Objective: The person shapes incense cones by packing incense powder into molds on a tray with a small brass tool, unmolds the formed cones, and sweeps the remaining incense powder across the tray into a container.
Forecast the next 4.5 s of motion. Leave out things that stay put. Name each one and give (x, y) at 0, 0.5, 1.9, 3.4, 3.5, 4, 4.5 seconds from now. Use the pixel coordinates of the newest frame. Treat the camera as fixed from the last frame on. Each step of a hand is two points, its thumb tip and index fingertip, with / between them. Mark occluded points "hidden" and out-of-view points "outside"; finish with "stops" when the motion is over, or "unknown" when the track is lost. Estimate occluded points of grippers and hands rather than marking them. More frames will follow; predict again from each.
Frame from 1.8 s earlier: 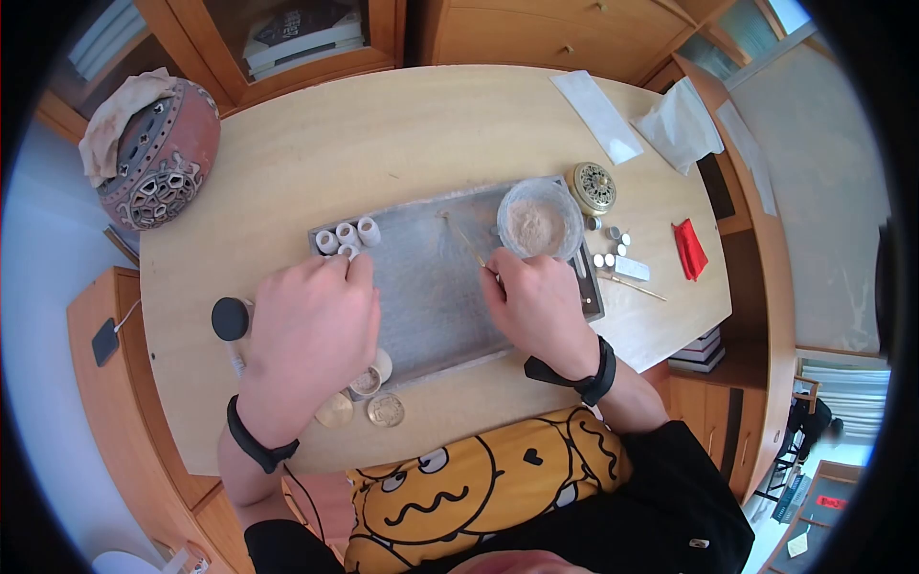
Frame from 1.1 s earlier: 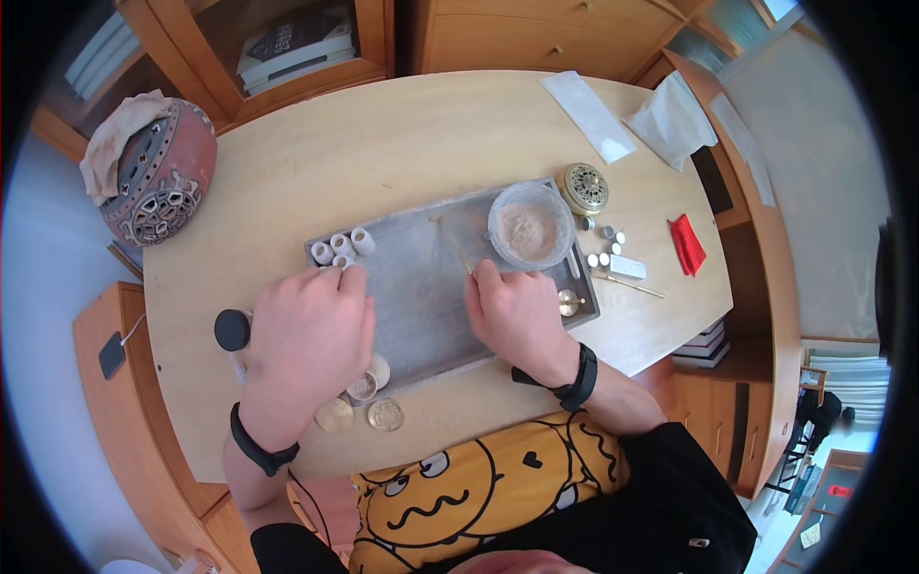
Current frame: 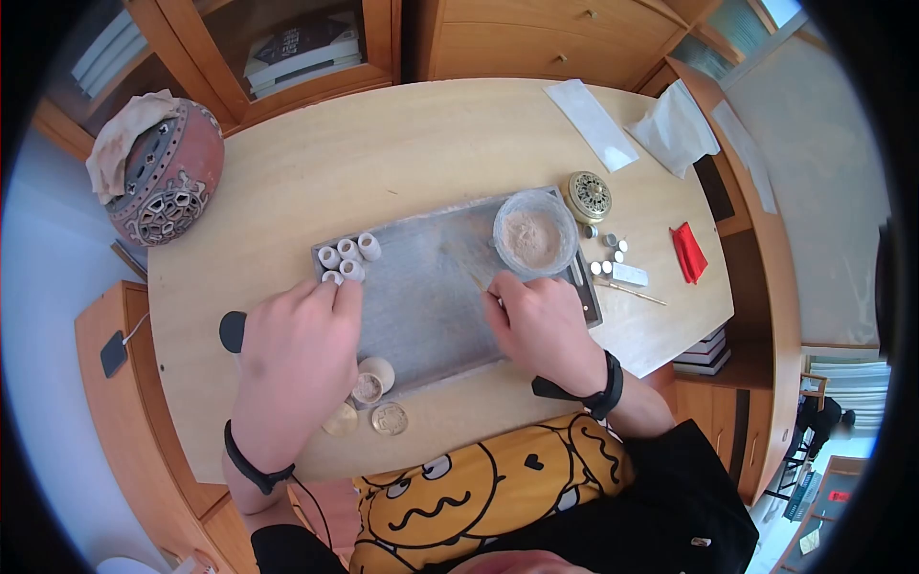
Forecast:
small brass spatula: (484, 287) (468, 267) (481, 256) (481, 257) (482, 255) (563, 255) (481, 266)
right hand: (490, 295)/(505, 301) (476, 280)/(493, 292) (488, 278)/(503, 292) (489, 275)/(506, 291) (490, 276)/(507, 292) (569, 289)/(577, 297) (486, 278)/(497, 287)

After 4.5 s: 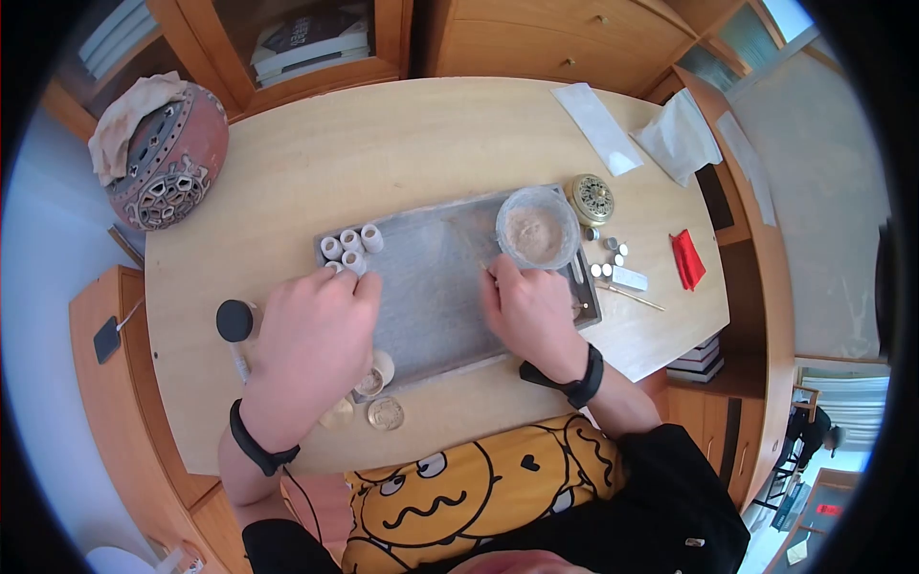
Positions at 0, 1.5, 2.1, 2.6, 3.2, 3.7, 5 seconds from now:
small brass spatula: (484, 264) (498, 253) (504, 244) (567, 272) (506, 277) (497, 286) (507, 321)
right hand: (489, 276)/(500, 285) (513, 282)/(519, 283) (515, 278)/(525, 287) (580, 299)/(589, 309) (526, 300)/(537, 307) (519, 307)/(526, 313) (535, 354)/(551, 362)

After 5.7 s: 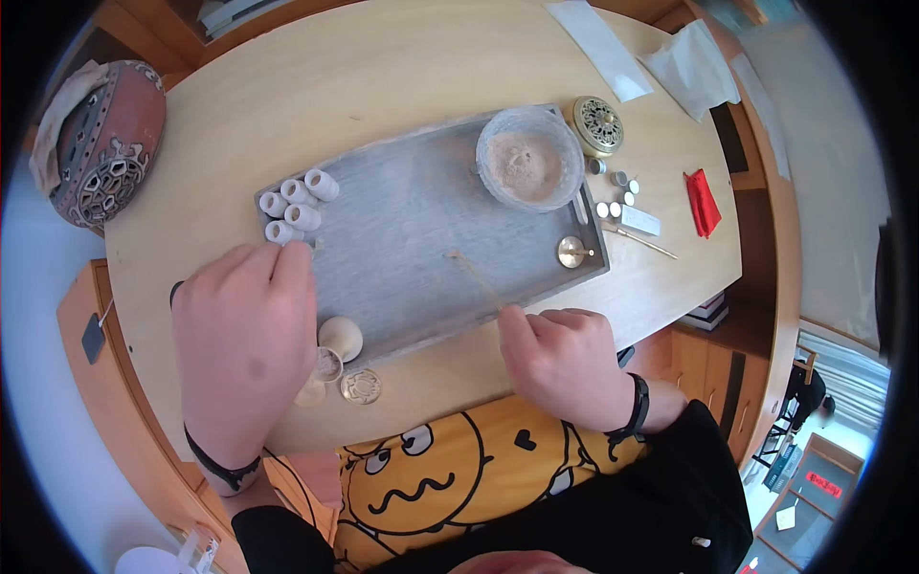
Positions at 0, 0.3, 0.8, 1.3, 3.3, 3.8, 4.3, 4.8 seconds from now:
small brass spatula: (484, 287) (484, 287) (481, 289) (504, 275) (512, 269) (492, 249) (499, 252) (500, 239)
right hand: (522, 342)/(520, 326) (527, 340)/(527, 341) (517, 350)/(520, 336) (529, 301)/(526, 278) (552, 298)/(536, 278) (538, 290)/(510, 261) (539, 289)/(515, 265) (538, 276)/(515, 250)

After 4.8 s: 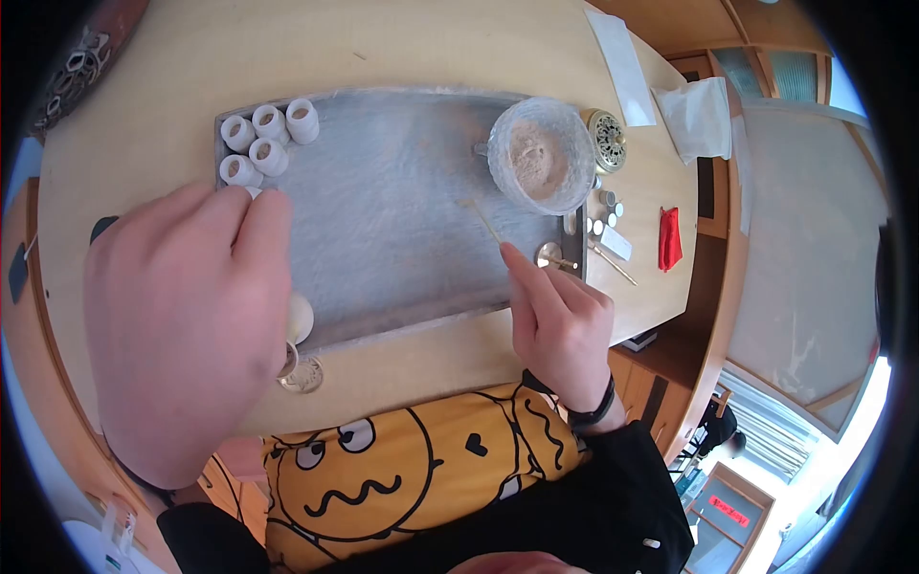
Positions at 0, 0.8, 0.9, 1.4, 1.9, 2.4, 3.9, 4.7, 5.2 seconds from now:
small brass spatula: (492, 232) (477, 195) (481, 228) (487, 227) (480, 213) (473, 185) (452, 167) (441, 193) (422, 180)
left hand: (251, 250)/(234, 251) (257, 256)/(238, 257) (257, 260)/(238, 258) (259, 264)/(244, 262) (250, 272)/(246, 271) (255, 269)/(252, 272) (266, 267)/(249, 264) stops
right hand: (523, 281)/(509, 248) (510, 249)/(495, 211) (517, 280)/(499, 245) (514, 278)/(502, 246) (517, 289)/(500, 232) (506, 241)/(491, 207) (481, 180)/(499, 185) (465, 209)/(485, 218) (478, 216)/(480, 207)

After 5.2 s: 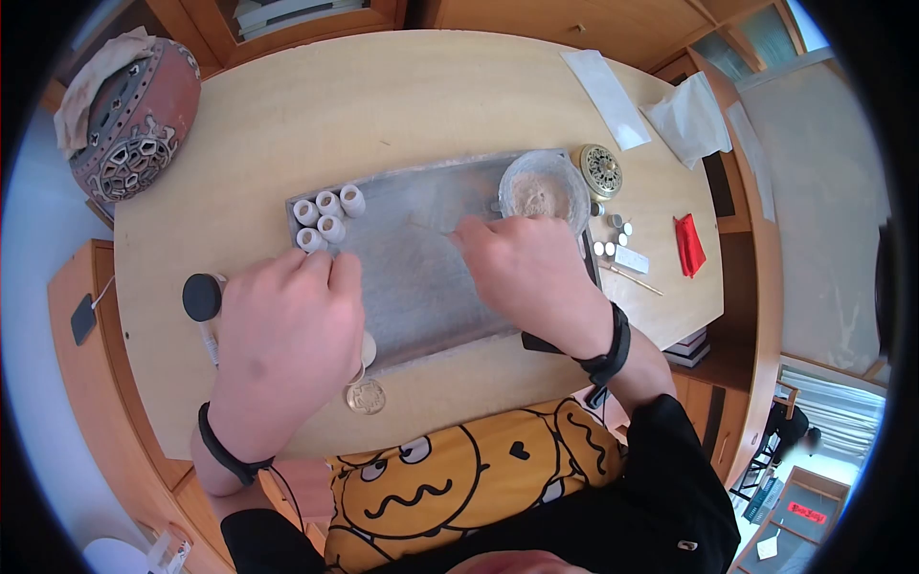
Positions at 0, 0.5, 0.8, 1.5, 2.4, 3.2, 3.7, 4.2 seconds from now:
small brass spatula: (442, 232) (445, 245) (488, 238) (476, 242) (485, 253) (478, 208) (477, 210) (473, 219)
left hand: (340, 300)/(325, 297) (338, 296)/(324, 295) (338, 298)/(324, 294) (300, 313)/(302, 303) (298, 287)/(278, 286) (314, 310)/(298, 305) stops
right hand: (489, 253)/(489, 246) (461, 257)/(479, 260) (503, 256)/(517, 258) (496, 278)/(492, 262) (515, 299)/(504, 270) (510, 261)/(502, 244) (505, 267)/(495, 238) (501, 270)/(497, 255)

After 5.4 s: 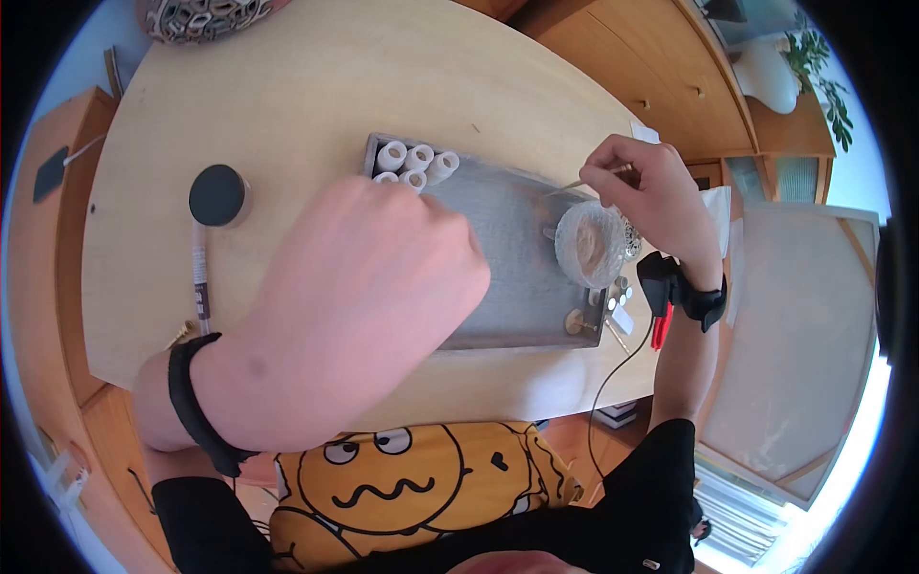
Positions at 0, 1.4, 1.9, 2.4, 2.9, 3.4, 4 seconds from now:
small brass spatula: (570, 187) (578, 162) (569, 160) (563, 172) (564, 184) (567, 176) (554, 178)
right hand: (589, 172)/(591, 182) (574, 144)/(583, 175) (561, 143)/(578, 170) (556, 165)/(575, 182) (554, 185)/(569, 192) (561, 175)/(576, 190) (547, 170)/(565, 187)

